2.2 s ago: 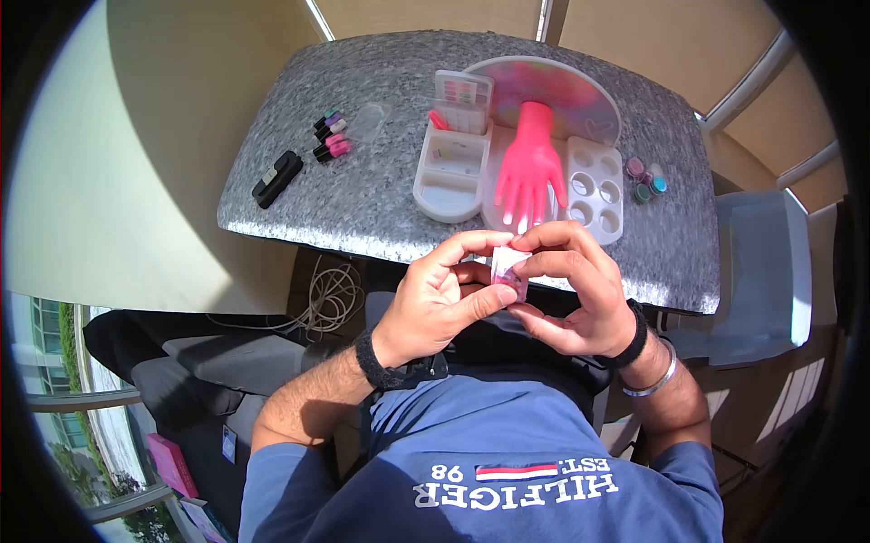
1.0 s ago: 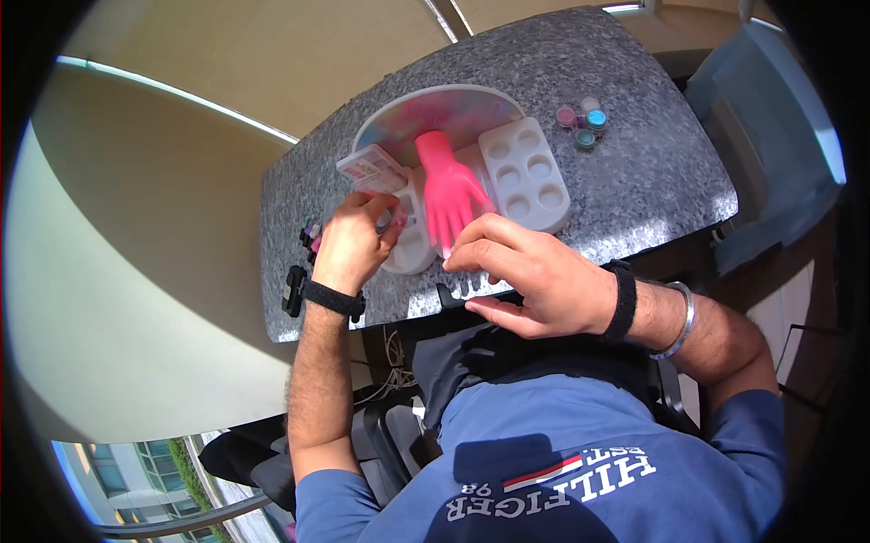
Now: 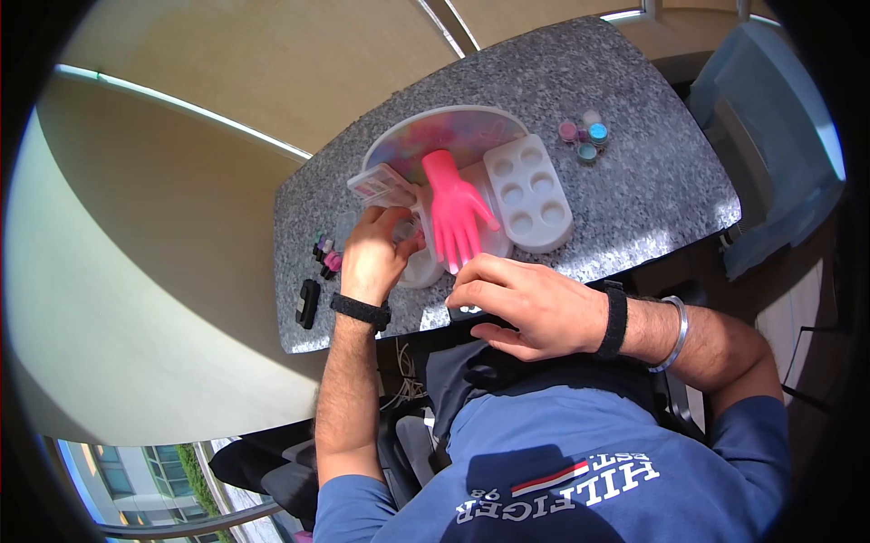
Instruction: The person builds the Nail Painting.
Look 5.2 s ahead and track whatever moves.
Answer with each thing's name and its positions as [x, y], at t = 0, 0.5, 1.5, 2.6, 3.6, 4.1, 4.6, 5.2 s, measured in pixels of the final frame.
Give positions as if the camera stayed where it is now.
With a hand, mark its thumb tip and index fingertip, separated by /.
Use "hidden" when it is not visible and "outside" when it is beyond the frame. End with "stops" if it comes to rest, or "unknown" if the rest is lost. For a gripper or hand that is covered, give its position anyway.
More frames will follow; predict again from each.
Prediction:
clear plastic compartment lid: hidden hidden hidden [350, 224] [348, 249] [395, 237] [394, 232] [388, 239]
left hand: [416, 242]/[407, 215] [412, 240]/[408, 223] [347, 227]/[345, 221] [363, 233]/[330, 212] [377, 264]/[329, 194] [400, 255]/[399, 213] [401, 256]/[398, 228] [394, 258]/[388, 230]
right hand: [484, 334]/[456, 303] [487, 333]/[454, 302] [488, 334]/[456, 309] [489, 336]/[464, 323] [486, 347]/[468, 337] [486, 346]/[467, 337] [484, 351]/[467, 342] [480, 354]/[465, 345]

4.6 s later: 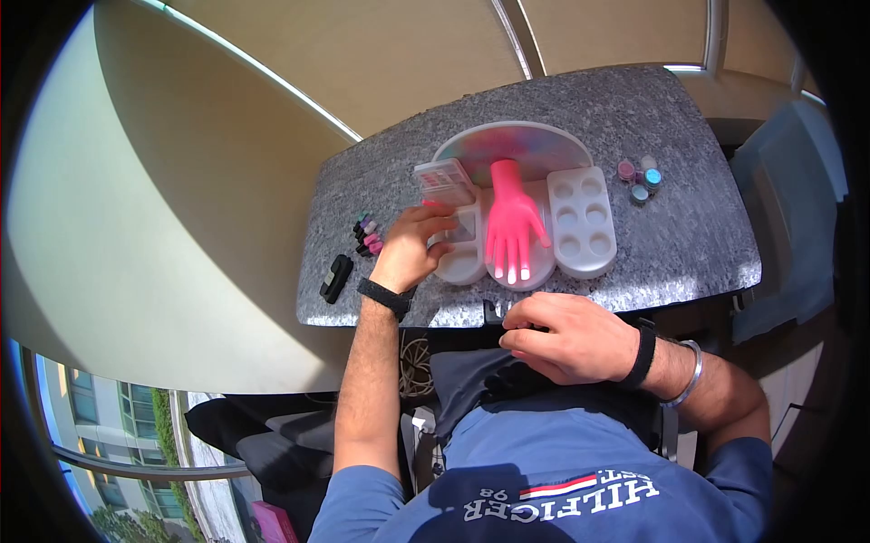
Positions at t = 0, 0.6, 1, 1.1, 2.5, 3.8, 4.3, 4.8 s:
hot pink nail polish bottle: [372, 247] [372, 247] [372, 247] [372, 247] [371, 243] [432, 257] stops
left hand: [450, 251]/[454, 223] [442, 251]/[442, 223] [440, 250]/[436, 225] [439, 250]/[435, 225] [366, 242]/[365, 233] [357, 226]/[357, 220] [364, 254]/[357, 243] [358, 239]/[352, 236]

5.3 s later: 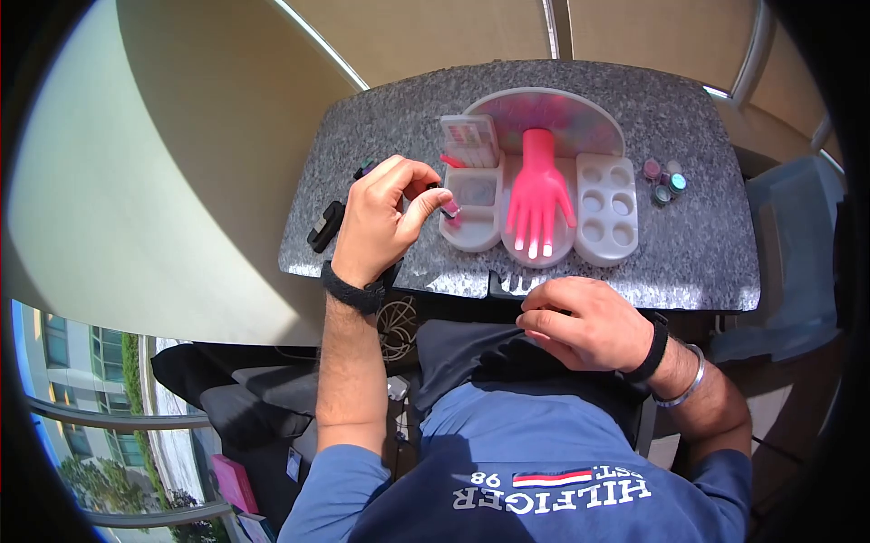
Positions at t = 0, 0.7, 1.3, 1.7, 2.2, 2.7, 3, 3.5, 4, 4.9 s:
light pink nail polish bottle: [446, 205] [454, 213] [462, 216] stops
purple nail polish bottle: [364, 174] [364, 174] [364, 174] [364, 174] [364, 174] [392, 185] [387, 195] [374, 187] [476, 216] [476, 217]
clear nail polish bottle: [368, 179] [368, 179] [368, 179] [368, 179] [370, 178] [399, 197] stops
left hand: [448, 192]/[432, 184] [468, 216]/[452, 201] [374, 164]/[369, 169] [346, 172]/[343, 172] [370, 177]/[362, 165] [395, 197]/[389, 183] [389, 198]/[369, 174] [370, 182]/[360, 167] [467, 217]/[468, 199] [407, 190]/[410, 179]
right hand: [539, 333]/[532, 325] [535, 333]/[528, 322] [535, 334]/[530, 324] [533, 334]/[528, 324] [538, 333]/[533, 322] [537, 335]/[535, 325] [537, 335]/[534, 324] [536, 333]/[534, 323] [537, 335]/[533, 324] [640, 203]/[644, 197]

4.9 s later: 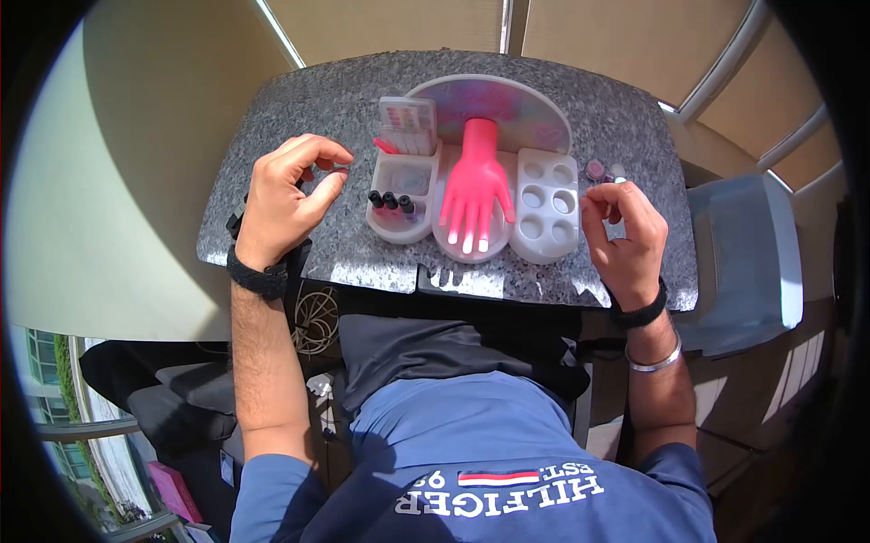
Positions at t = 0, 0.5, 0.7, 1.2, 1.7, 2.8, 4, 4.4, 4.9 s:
teal nail polish bottle: hidden hidden hidden [298, 177] [293, 178] [413, 208] stops
clear nail polish bottle: [326, 185] [326, 185] [326, 185] [326, 185] [326, 185] [326, 185] [326, 185] [328, 184] [349, 194]
left hand: [337, 174]/[342, 162] [298, 174]/[306, 162] [307, 186]/[305, 177] [299, 187]/[295, 174] [286, 171]/[285, 163] [418, 204]/[408, 187] [302, 162]/[295, 153] [323, 192]/[310, 191] [324, 192]/[340, 173]
right hand: [587, 204]/[594, 198] [603, 189]/[609, 180] [601, 189]/[607, 183] [599, 182]/[605, 181] [598, 182]/[605, 180] [594, 184]/[601, 182] stops

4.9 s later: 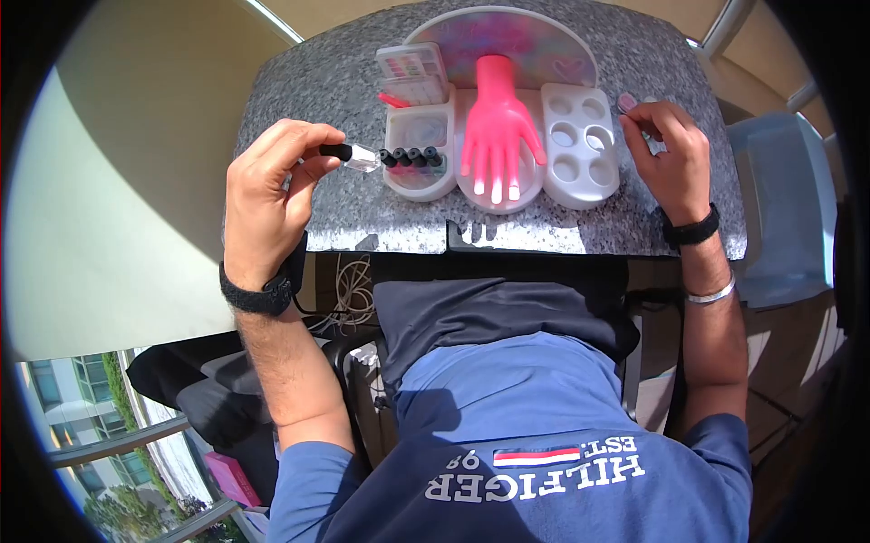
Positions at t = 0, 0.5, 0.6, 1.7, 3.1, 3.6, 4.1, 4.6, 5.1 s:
clear nail polish bottle: [352, 156] [411, 178] stops
blue glitter pot: hidden hidden hidden [659, 118] [651, 137] stops
left hand: [325, 159]/[337, 135] [396, 186]/[406, 167] [396, 186]/[406, 167] [355, 165]/[348, 159] [308, 142]/[333, 135] [307, 143]/[331, 137] [309, 145]/[333, 142] [314, 145]/[337, 145] [317, 148]/[336, 148]
right hand: [628, 120]/[635, 115] [629, 120]/[635, 116] [629, 121]/[635, 117] [664, 123]/[661, 96] [638, 135]/[634, 103] [645, 147]/[648, 108] [670, 139]/[662, 111] [653, 139]/[635, 119] [649, 141]/[641, 122]

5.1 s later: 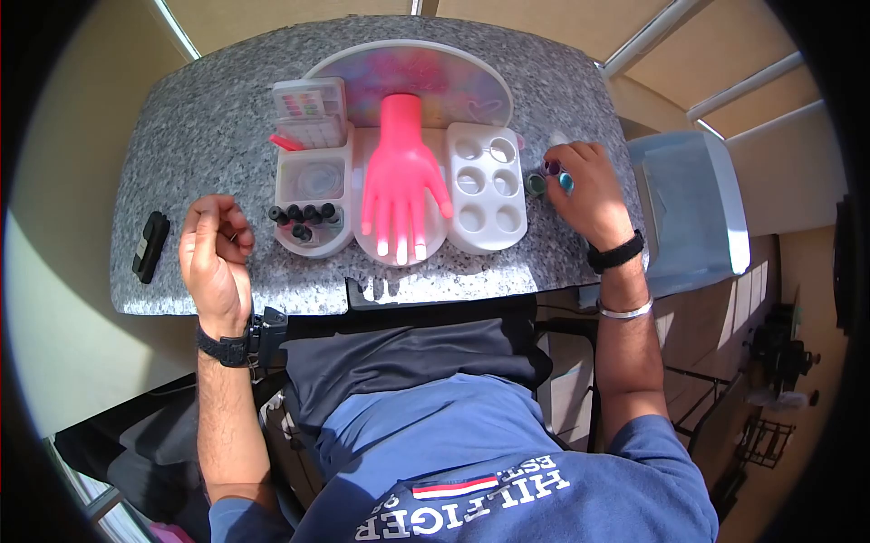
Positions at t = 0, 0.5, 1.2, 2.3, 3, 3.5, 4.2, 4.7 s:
purple glitter pot: [552, 168] [495, 159] [469, 143] stops
green glitter pot: [536, 183] hidden hidden [535, 183] [502, 182] [469, 180] stops
right hand: [556, 179]/[551, 161] [499, 177]/[500, 160] [503, 177]/[467, 144] [554, 191]/[547, 167] [508, 196]/[509, 175] [496, 204]/[473, 182] [568, 181]/[573, 153] [565, 192]/[572, 165]

